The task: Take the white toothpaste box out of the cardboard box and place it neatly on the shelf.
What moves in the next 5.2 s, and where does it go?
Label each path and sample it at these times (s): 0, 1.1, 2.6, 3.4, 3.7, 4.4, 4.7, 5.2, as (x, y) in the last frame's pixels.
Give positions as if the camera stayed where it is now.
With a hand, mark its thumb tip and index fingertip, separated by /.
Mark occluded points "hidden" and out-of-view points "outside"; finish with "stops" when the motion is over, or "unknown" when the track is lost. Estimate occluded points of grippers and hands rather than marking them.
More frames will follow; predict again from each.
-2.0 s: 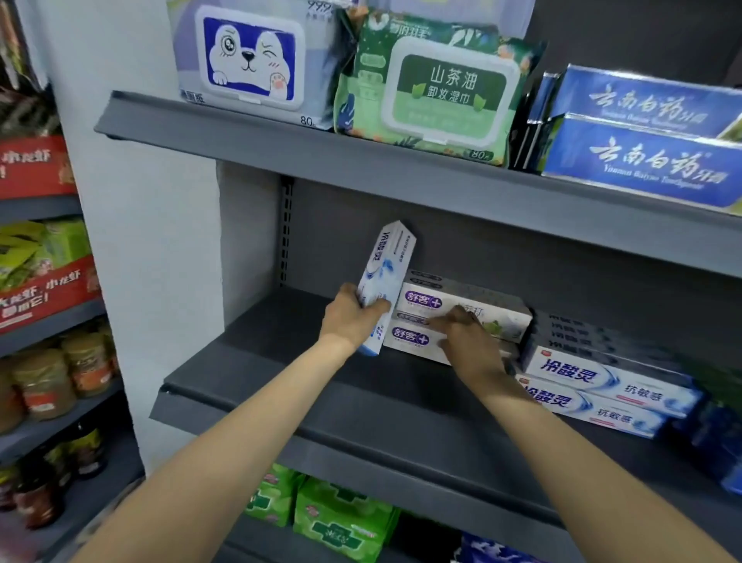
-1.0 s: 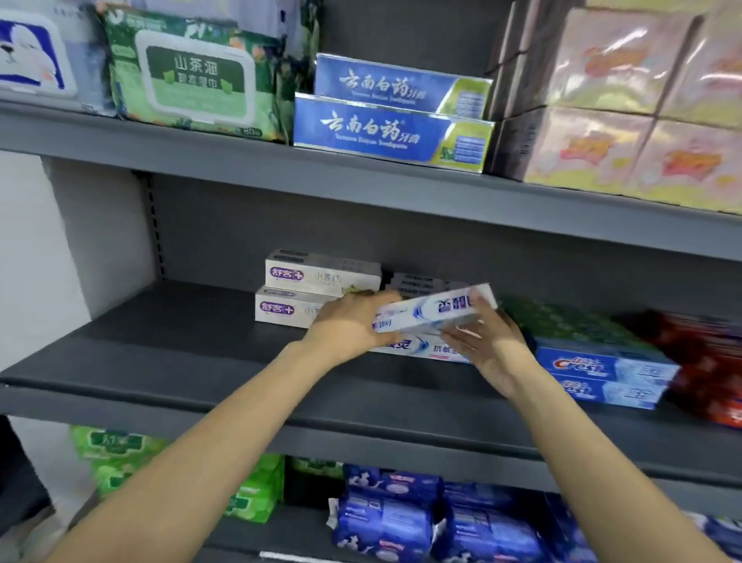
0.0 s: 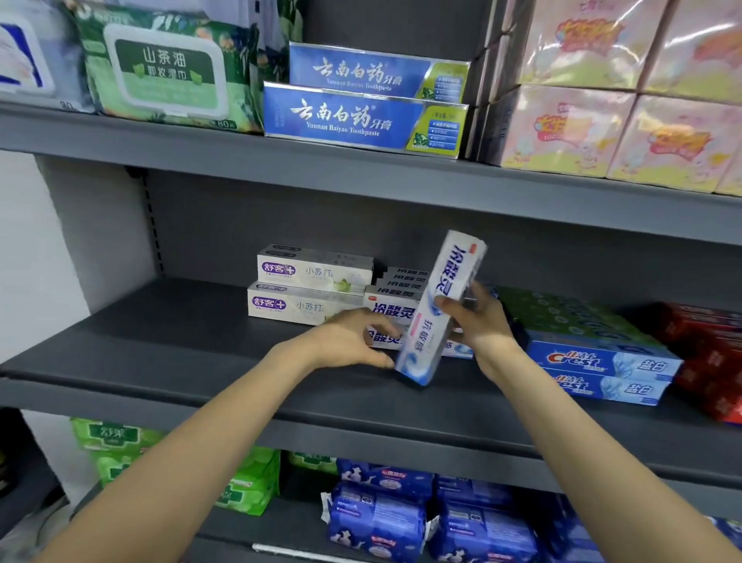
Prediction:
white and blue toothpaste box: (441, 306) (421, 313) stops
white and blue toothpaste box: hidden hidden outside outside outside (134, 336) (186, 289) (220, 274)
white toothpaste box with purple logo: hidden hidden hidden outside outside (234, 342) (274, 275) (292, 275)
left hand: (391, 361)/(399, 338) (316, 359)/(317, 335) outside outside outside (141, 330)/(138, 312) (192, 281)/(181, 273) (228, 264)/(212, 263)
right hand: (437, 299)/(443, 286) (354, 364)/(344, 338) unknown

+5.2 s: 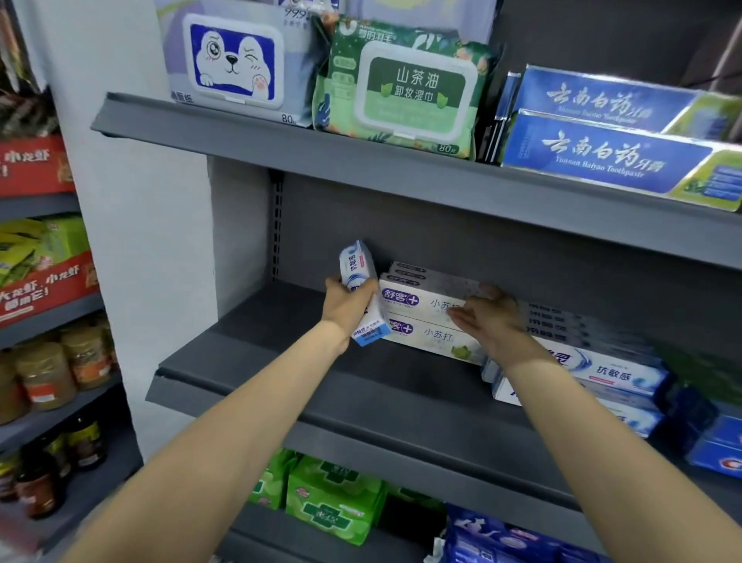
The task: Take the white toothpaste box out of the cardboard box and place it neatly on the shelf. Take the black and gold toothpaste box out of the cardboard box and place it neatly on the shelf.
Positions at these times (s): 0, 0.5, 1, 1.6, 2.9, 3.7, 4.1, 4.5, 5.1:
white and blue toothpaste box: (364, 293) (405, 303) (554, 357) (580, 373) hidden hidden hidden hidden (574, 373)
white toothpaste box with purple logo: hidden hidden hidden hidden hidden outside outside outside (425, 428)
black and gold toothpaste box: outside outside outside outside outside outside outside outside (336, 394)
left hand: (376, 284)/(355, 280) (416, 339)/(401, 278) (532, 396)/(519, 344) (551, 379)/(569, 325) outside outside outside outside (334, 408)/(337, 438)
right hand: (468, 309)/(465, 294) (421, 281)/(414, 278) (584, 356)/(624, 334) (631, 411)/(652, 356) outside outside outside outside (433, 383)/(425, 348)

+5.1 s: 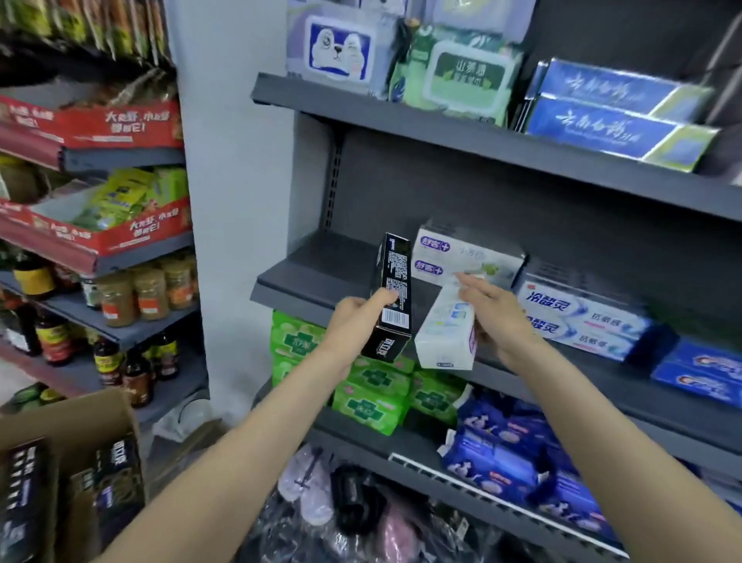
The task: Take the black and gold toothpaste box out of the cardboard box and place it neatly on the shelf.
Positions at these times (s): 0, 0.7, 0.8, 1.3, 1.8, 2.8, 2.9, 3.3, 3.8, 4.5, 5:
white toothpaste box with purple logo: (451, 325) (466, 252) (468, 254) (474, 259) stops
black and gold toothpaste box: (391, 296) (395, 260) (397, 262) (407, 256) (391, 235) (361, 236) (361, 237) (359, 234) (379, 241) stops
black and gold toothpaste box: (23, 499) (23, 499) (23, 499) (23, 499) (23, 499) (23, 499) (23, 499) (23, 499) (23, 499) (18, 524) (36, 519)
black and gold toothpaste box: (118, 485) (118, 485) (118, 485) (118, 485) (118, 485) (118, 485) (118, 485) (118, 485) (118, 485) (102, 490) (101, 504)
left hand: (395, 294)/(395, 314) (401, 250)/(387, 265) (402, 253)/(386, 267) (422, 270)/(391, 253) (393, 252)/(377, 231) (351, 234)/(337, 207) (349, 236)/(341, 211) (339, 228)/(340, 216) (247, 349)/(258, 340) outside/(45, 463) outside/(31, 473)
right hand: (460, 288)/(456, 269) (465, 267)/(460, 266) (455, 277)/(459, 267) (414, 235)/(413, 238) (399, 226)/(417, 201) (365, 235)/(356, 219) (367, 238)/(359, 217) (368, 232)/(361, 222) (291, 346)/(275, 336) (56, 512)/(91, 476) (46, 530)/(110, 497)

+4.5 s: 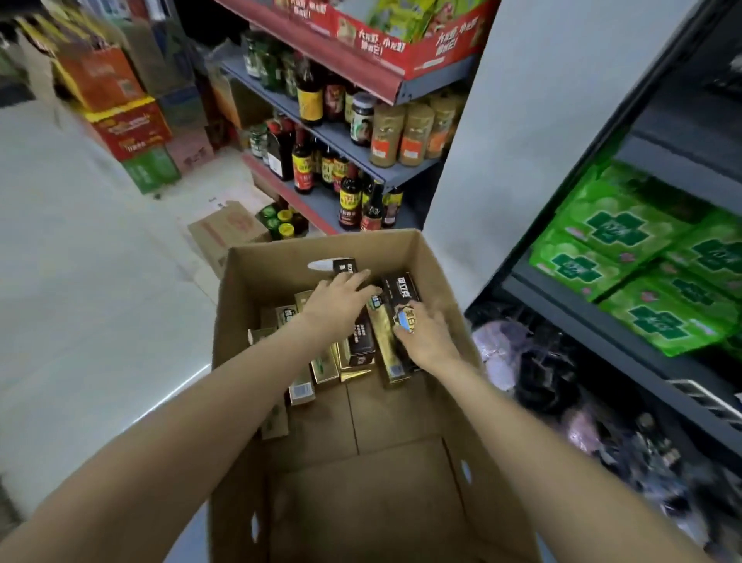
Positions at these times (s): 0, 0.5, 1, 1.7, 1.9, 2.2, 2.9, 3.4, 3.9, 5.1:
black and gold toothpaste box: (355, 319) (353, 313) (476, 217) outside outside outside outside outside outside outside
black and gold toothpaste box: (405, 313) (394, 319) (573, 230) outside outside outside outside hidden hidden hidden
left hand: (344, 311)/(378, 280) (341, 306)/(364, 284) (473, 224)/(449, 207) outside outside outside/(733, 57) outside outside outside outside
right hand: (396, 323)/(408, 302) (382, 333)/(414, 322) (538, 251)/(572, 236) outside outside outside outside outside outside outside

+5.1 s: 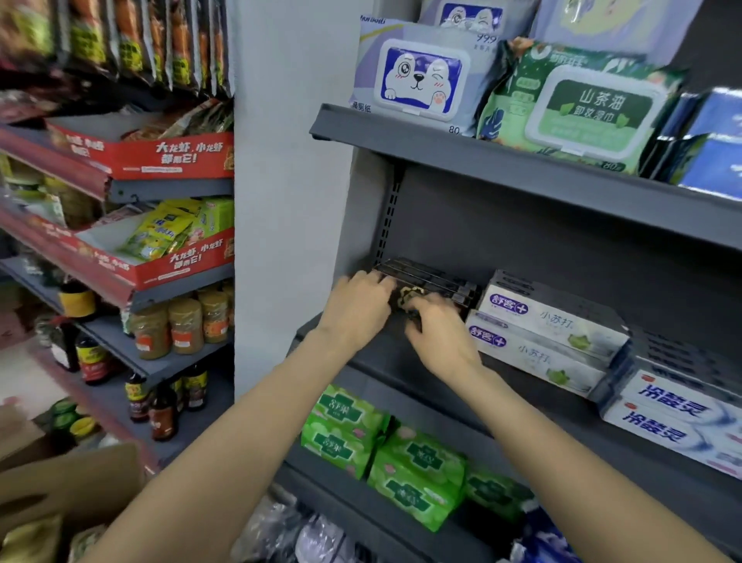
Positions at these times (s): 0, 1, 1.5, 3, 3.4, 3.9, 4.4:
black and gold toothpaste box: hidden outside (91, 553) (511, 352) (457, 280) (430, 246) (422, 257)
gold toothpaste box: hidden outside outside (411, 337) (390, 290) (373, 287) (364, 275)
left hand: (382, 293)/(389, 278) outside/(18, 544) outside/(37, 543) (409, 287)/(404, 308) (391, 249)/(374, 263) (362, 241)/(379, 264) (358, 233)/(372, 255)
right hand: (411, 321)/(404, 304) outside outside/(118, 548) (524, 336)/(507, 349) (456, 285)/(461, 285) (423, 260)/(439, 248) (444, 261)/(426, 269)

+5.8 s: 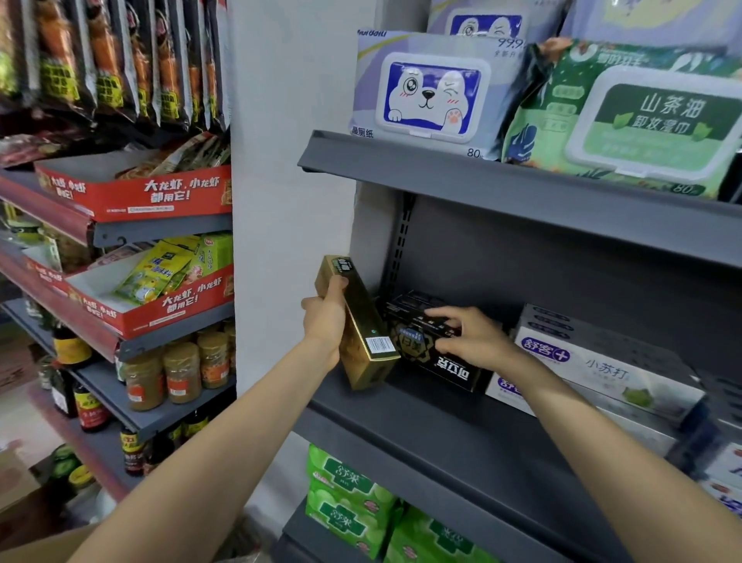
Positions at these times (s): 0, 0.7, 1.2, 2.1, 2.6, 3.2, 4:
black and gold toothpaste box: (427, 345) (422, 294) (426, 286) (416, 344) stops
gold toothpaste box: (355, 322) (378, 314) (373, 314) (380, 320) (434, 288) (439, 290) (392, 372)
left hand: (344, 274)/(339, 296) (375, 272)/(401, 291) (373, 266)/(374, 287) (386, 280)/(353, 289) (391, 293)/(389, 253) (424, 307)/(425, 286) outside
right hand: (434, 343)/(420, 309) (414, 321)/(436, 295) (428, 293)/(463, 244) (388, 336)/(392, 314) (457, 285)/(450, 266) (465, 313)/(454, 288) outside

